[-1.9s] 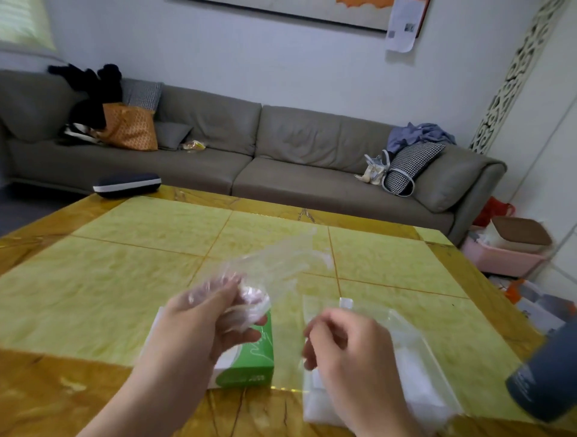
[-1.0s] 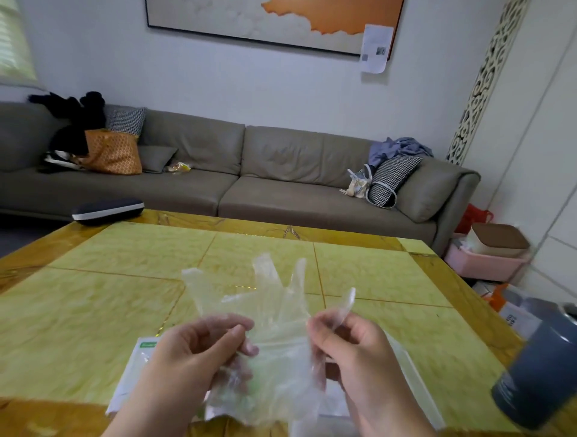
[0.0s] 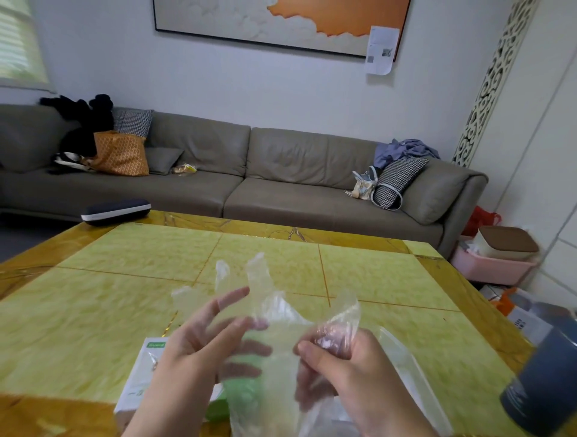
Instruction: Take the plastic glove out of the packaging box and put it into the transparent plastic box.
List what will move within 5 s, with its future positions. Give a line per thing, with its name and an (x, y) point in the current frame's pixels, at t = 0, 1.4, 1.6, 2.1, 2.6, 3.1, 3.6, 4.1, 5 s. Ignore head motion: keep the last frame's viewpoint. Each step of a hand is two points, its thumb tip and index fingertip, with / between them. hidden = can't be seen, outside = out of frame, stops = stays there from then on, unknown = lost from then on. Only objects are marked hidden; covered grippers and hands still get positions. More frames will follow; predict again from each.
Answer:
clear plastic glove: (273, 347) (337, 337) (363, 288) (358, 379) (371, 397) (368, 406) (367, 407) (360, 405) hidden
left hand: (246, 327)/(251, 293) (289, 342)/(301, 324) (316, 297)/(333, 276) (341, 308)/(377, 300) (360, 415)/(345, 367) (357, 419)/(343, 387) (357, 384)/(350, 392) (333, 413)/(326, 378) (183, 376)/(208, 373)
right hand: (301, 348)/(301, 357) (369, 323)/(365, 328) (410, 292)/(403, 286) (406, 373)/(386, 396) (424, 390)/(388, 388) (380, 380)/(382, 395) (378, 426)/(358, 391) (372, 433)/(356, 376) (273, 417)/(236, 368)

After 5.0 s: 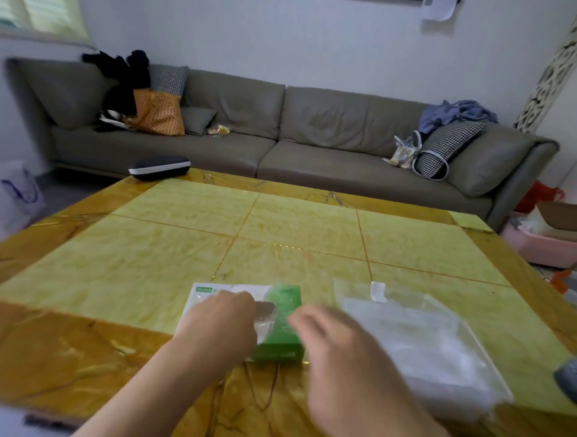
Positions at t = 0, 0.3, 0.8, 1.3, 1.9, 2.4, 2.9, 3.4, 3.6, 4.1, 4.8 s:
clear plastic glove: hidden hidden hidden (270, 279) (299, 255) (328, 281) (341, 300) (335, 288) (337, 301) (374, 251) (449, 355)
left hand: (236, 316)/(258, 316) (244, 325)/(261, 334) (244, 324)/(267, 329) (260, 265)/(261, 258) (283, 265)/(285, 252) (303, 247)/(333, 269) (320, 300)/(323, 295) (275, 260)/(294, 266) (298, 264)/(304, 275) (306, 261)/(317, 232) (438, 303)/(469, 314)
right hand: (326, 360)/(288, 313) (278, 380)/(255, 355) (284, 376)/(256, 340) (285, 366)/(256, 327) (354, 281)/(323, 268) (356, 284)/(366, 290) (384, 269)/(384, 287) (401, 266)/(390, 284) (397, 268)/(384, 289) (408, 261)/(402, 266) (458, 330)/(416, 319)

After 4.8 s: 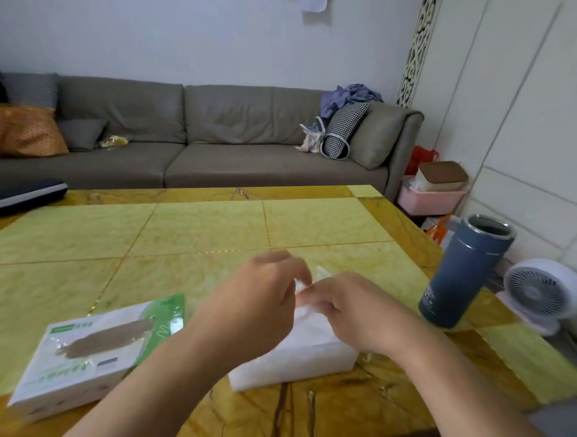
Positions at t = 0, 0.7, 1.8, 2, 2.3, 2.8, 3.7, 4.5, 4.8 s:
clear plastic glove: (307, 320) (301, 311) (302, 319) (306, 326) (301, 331) (286, 333) (289, 338) hidden hidden
left hand: (284, 277)/(312, 279) (315, 324)/(278, 318) (309, 332)/(292, 308) (291, 343)/(289, 310) (286, 340)/(284, 315) (271, 351)/(279, 320) (273, 345)/(261, 324) (109, 349)/(119, 364) (122, 344)/(150, 330)
right hand: (321, 295)/(284, 295) (356, 306)/(320, 310) (325, 333)/(316, 314) (333, 335)/(320, 315) (322, 336)/(323, 331) (305, 347)/(306, 319) (303, 360)/(290, 339) (157, 399)/(155, 393) (162, 394)/(163, 380)

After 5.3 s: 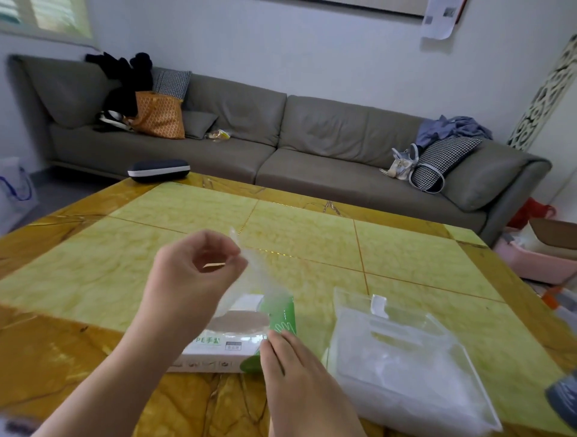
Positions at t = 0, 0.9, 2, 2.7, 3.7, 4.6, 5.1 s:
clear plastic glove: (252, 284) (324, 307) (338, 292) (398, 334) (423, 377) (414, 378) (401, 377)
left hand: (245, 264)/(239, 256) (341, 323)/(329, 298) (281, 270)/(310, 269) (361, 291)/(377, 294) (454, 357)/(399, 373) (439, 326)/(431, 342) (388, 381)/(374, 345)
right hand: (264, 428)/(264, 375) (355, 302)/(364, 326) (382, 291)/(378, 302) (445, 351)/(417, 357) (476, 399)/(437, 396) (411, 393)/(428, 388) (435, 397)/(437, 391)

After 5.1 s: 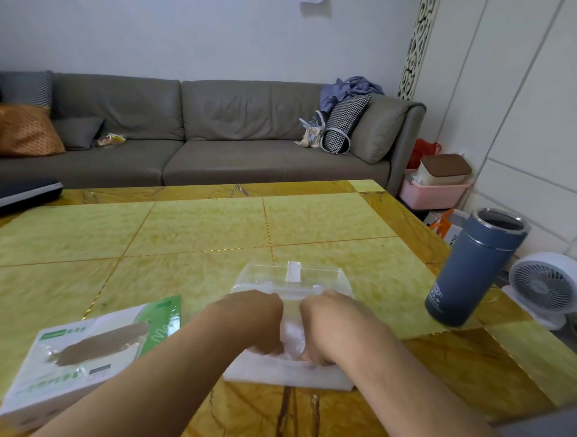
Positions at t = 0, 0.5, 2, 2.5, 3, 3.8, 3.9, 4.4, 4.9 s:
clear plastic glove: hidden hidden (110, 337) (96, 294) (153, 293) (166, 292) (170, 291) (270, 229) (278, 320)
left hand: (279, 347)/(268, 316) (268, 338)/(268, 322) (104, 313)/(111, 317) (69, 267)/(84, 261) (121, 279)/(191, 285) (130, 311)/(150, 268) (138, 310)/(154, 259) (144, 282)/(155, 250) (239, 291)/(265, 288)
right hand: (323, 344)/(321, 339) (297, 348)/(294, 332) (155, 397)/(153, 393) (118, 359)/(110, 317) (185, 294)/(189, 304) (203, 261)/(206, 288) (186, 298)/(190, 316) (312, 208)/(295, 210) (310, 321)/(299, 334)

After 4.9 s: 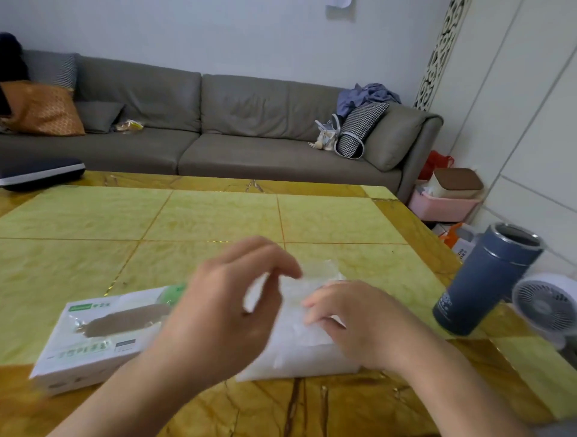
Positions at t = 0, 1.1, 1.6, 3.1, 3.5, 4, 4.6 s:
clear plastic glove: (296, 311) (309, 331) (321, 333) (308, 328) (306, 325) hidden hidden
left hand: (272, 277)/(298, 277) (309, 316)/(305, 305) (304, 324)/(304, 312) (288, 335)/(284, 318) (298, 326)/(295, 310) (130, 323)/(130, 338) (127, 297)/(129, 312)
right hand: (327, 315)/(315, 326) (339, 322)/(314, 328) (368, 334)/(346, 337) (324, 343)/(313, 315) (319, 339)/(311, 313) (194, 367)/(178, 317) (183, 403)/(179, 360)

